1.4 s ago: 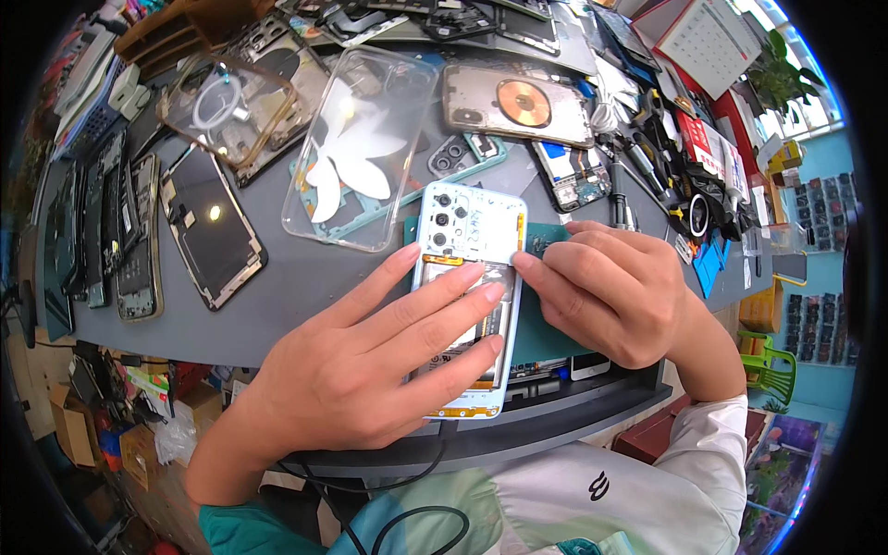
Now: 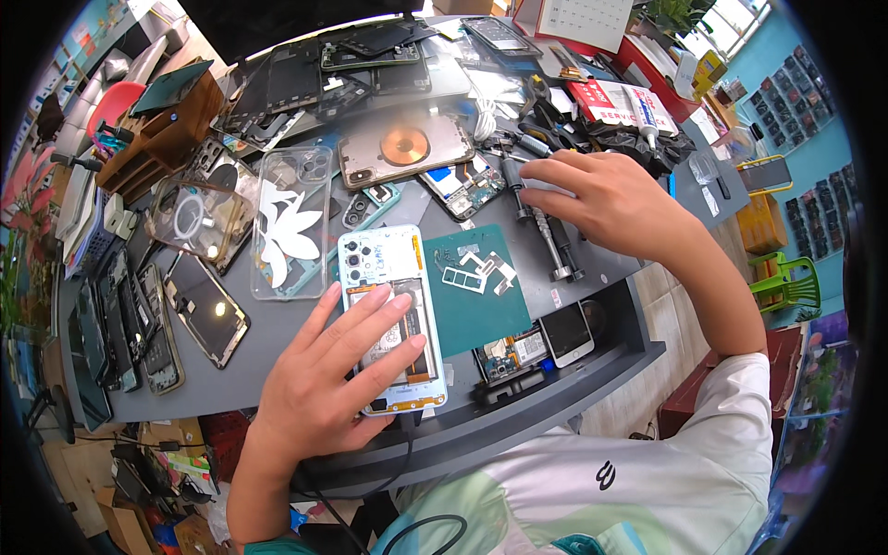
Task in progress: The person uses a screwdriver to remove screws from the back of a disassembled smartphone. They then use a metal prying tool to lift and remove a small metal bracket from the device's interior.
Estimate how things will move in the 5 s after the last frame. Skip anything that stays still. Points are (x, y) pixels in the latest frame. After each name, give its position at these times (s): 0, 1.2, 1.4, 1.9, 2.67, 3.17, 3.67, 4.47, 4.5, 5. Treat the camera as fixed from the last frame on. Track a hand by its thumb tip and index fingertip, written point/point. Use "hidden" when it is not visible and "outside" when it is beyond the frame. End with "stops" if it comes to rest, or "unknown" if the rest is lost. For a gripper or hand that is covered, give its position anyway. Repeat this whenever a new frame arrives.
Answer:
dark grey precision screwdriver: (518, 191) (444, 238) (441, 240) (441, 241) (426, 237) (432, 240) (451, 230) (446, 229) (449, 234) (430, 231)
right hand: (563, 210)/(543, 198) (485, 231)/(460, 187) (484, 231)/(459, 188) (457, 252)/(450, 223) (443, 255)/(403, 205) (436, 257)/(430, 213) (460, 249)/(422, 203) (452, 252)/(435, 206) (457, 251)/(442, 205) (435, 260)/(418, 215)

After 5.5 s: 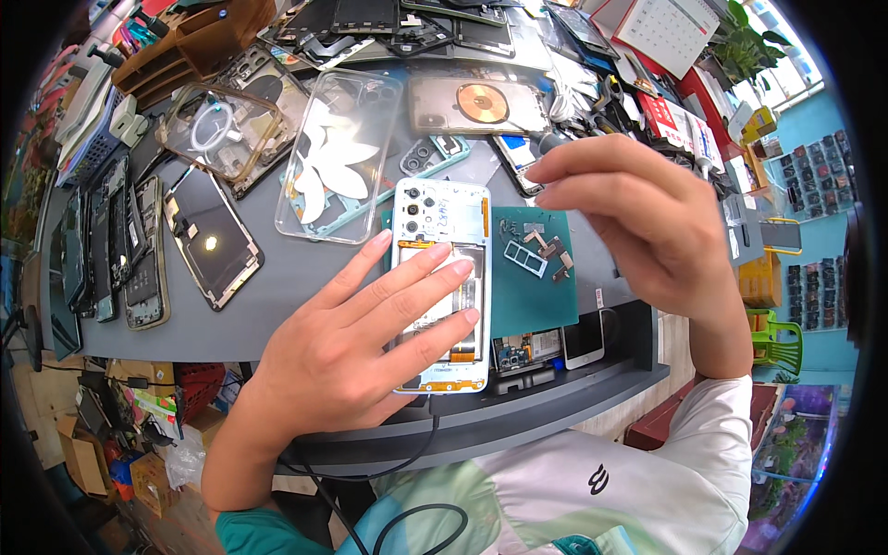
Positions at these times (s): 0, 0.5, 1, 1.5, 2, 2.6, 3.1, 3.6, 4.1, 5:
dark grey precision screwdriver: (554, 144) (527, 178) (528, 149) (450, 168) (457, 162) (448, 167) (453, 154) (445, 157) (452, 152) (451, 141)
left hand: (401, 375)/(467, 318) (399, 376)/(462, 320) (400, 374)/(460, 322) (409, 370)/(454, 324) (413, 369)/(454, 323) stops
right hand: (570, 219)/(552, 195) (538, 243)/(524, 223) (536, 227)/(523, 217) (481, 241)/(463, 217) (476, 233)/(461, 216) (475, 238)/(464, 220) (485, 238)/(458, 219) (474, 237)/(451, 221) (480, 230)/(456, 224) (474, 231)/(457, 224)

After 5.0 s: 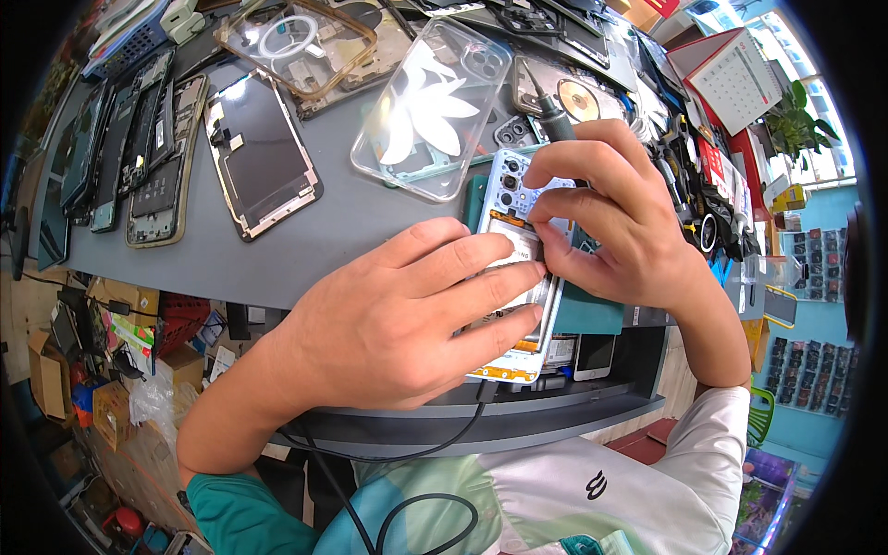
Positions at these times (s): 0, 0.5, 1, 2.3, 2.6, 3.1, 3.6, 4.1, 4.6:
dark grey precision screwdriver: (559, 129) (562, 131) (549, 135) (552, 117) (567, 102) (624, 197) (621, 199) (607, 195) (587, 185)
left hand: (461, 345)/(520, 308) (461, 345)/(520, 308) (464, 345)/(521, 308) (465, 345)/(521, 310) (466, 346)/(524, 311) (462, 344)/(524, 310) (457, 347)/(526, 313) (453, 344)/(523, 309) (436, 333)/(515, 307)
right hand: (553, 222)/(549, 211) (555, 219)/(546, 205) (560, 217)/(549, 199) (560, 222)/(550, 202) (575, 192)/(576, 175) (619, 193)/(629, 165) (605, 197)/(614, 171) (556, 237)/(554, 143) (551, 204)/(574, 149)

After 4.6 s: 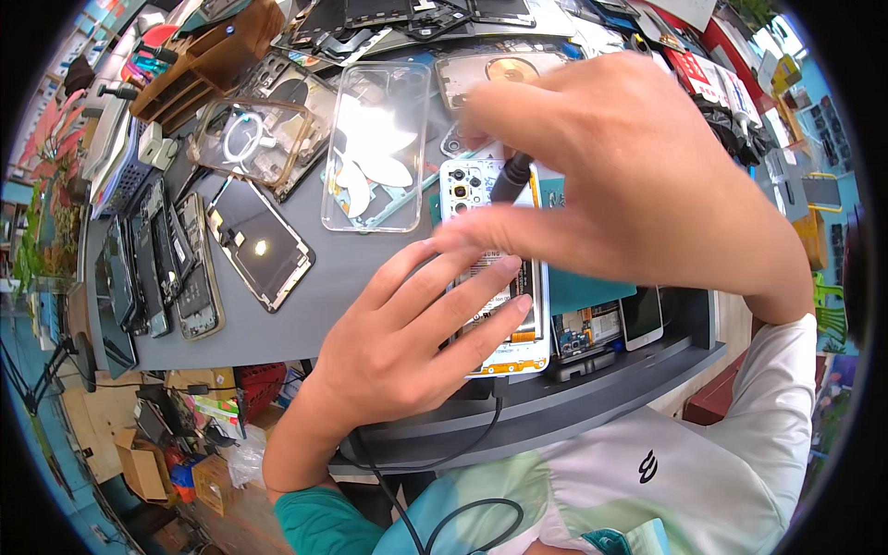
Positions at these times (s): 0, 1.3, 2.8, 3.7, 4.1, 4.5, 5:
dark grey precision screwdriver: (515, 172) (509, 162) (528, 144) (565, 131) (538, 131) (554, 116) (554, 101)
left hand: (452, 345)/(513, 302) (452, 345)/(512, 302) (468, 337)/(511, 302) (453, 346)/(506, 306) (456, 346)/(510, 305) (465, 341)/(509, 305) (491, 381)/(524, 319)
right hand: (491, 203)/(481, 146) (502, 215)/(479, 151) (512, 166)/(513, 129) (590, 210)/(575, 186) (577, 195)/(565, 176) (594, 199)/(584, 187) (593, 198)/(587, 190)

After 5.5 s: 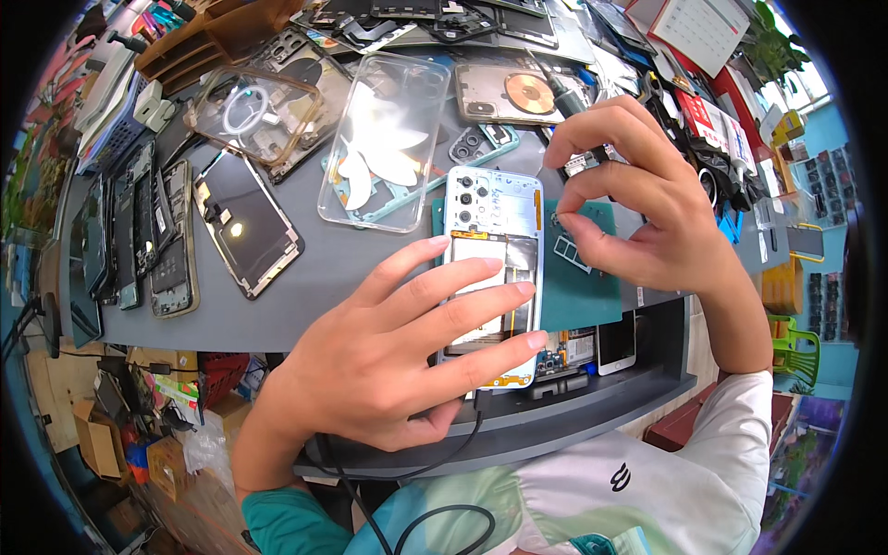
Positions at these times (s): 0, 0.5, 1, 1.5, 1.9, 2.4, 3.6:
dark grey precision screwdriver: (573, 108) (462, 118) (448, 144) (555, 237) (525, 238) (496, 267) (516, 189)
tiny screw: hidden (456, 243) (435, 264) (440, 265) (439, 273) (437, 267) hidden
left hand: (453, 402)/(524, 347) (433, 290)/(405, 269) (421, 273)/(412, 255) (412, 273)/(409, 258) (418, 280)/(411, 263) (417, 278)/(410, 261) (396, 279)/(437, 232)
right hand: (584, 217)/(578, 201) (486, 255)/(476, 235) (483, 267)/(455, 260) (585, 235)/(610, 176) (553, 248)/(568, 200) (499, 294)/(492, 262) (491, 214)/(483, 185)

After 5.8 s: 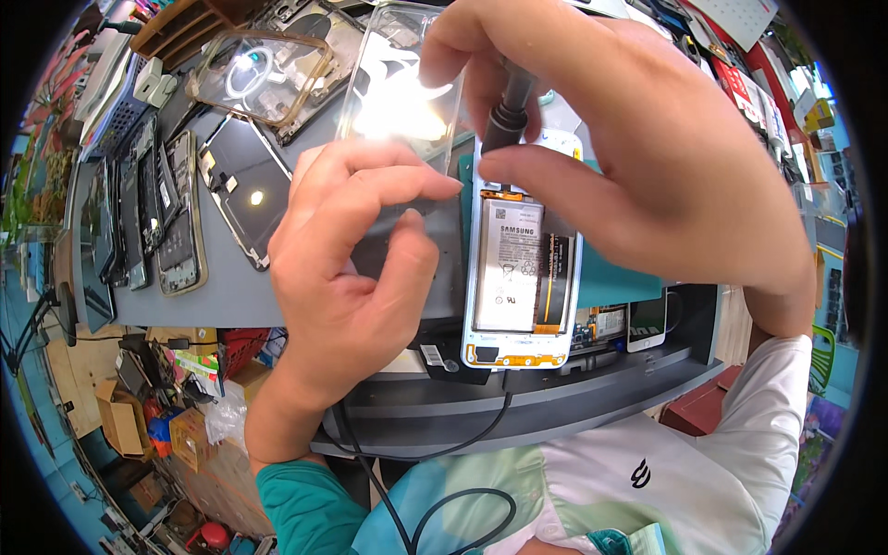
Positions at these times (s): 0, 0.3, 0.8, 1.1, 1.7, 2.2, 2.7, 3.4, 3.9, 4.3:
dark grey precision screwdriver: (512, 108) (507, 116) (519, 113) (512, 114) (507, 113) (518, 118) (519, 125) (654, 106) (625, 106) (623, 105)
left hand: (397, 220)/(431, 184) (397, 218)/(432, 185) (397, 221)/(432, 190) (397, 220)/(430, 190) (400, 220)/(433, 192) (405, 219)/(435, 192) (404, 218)/(437, 192) (418, 341)/(459, 313) (415, 362)/(454, 328) (516, 312)/(536, 287)
right hand: (509, 149)/(489, 119) (512, 147)/(488, 120) (514, 144)/(486, 122) (517, 141)/(485, 122) (524, 138)/(486, 120) (528, 132)/(485, 121) (561, 124)/(517, 111) (641, 202)/(637, 181) (635, 194)/(632, 182) (622, 264)/(623, 237)

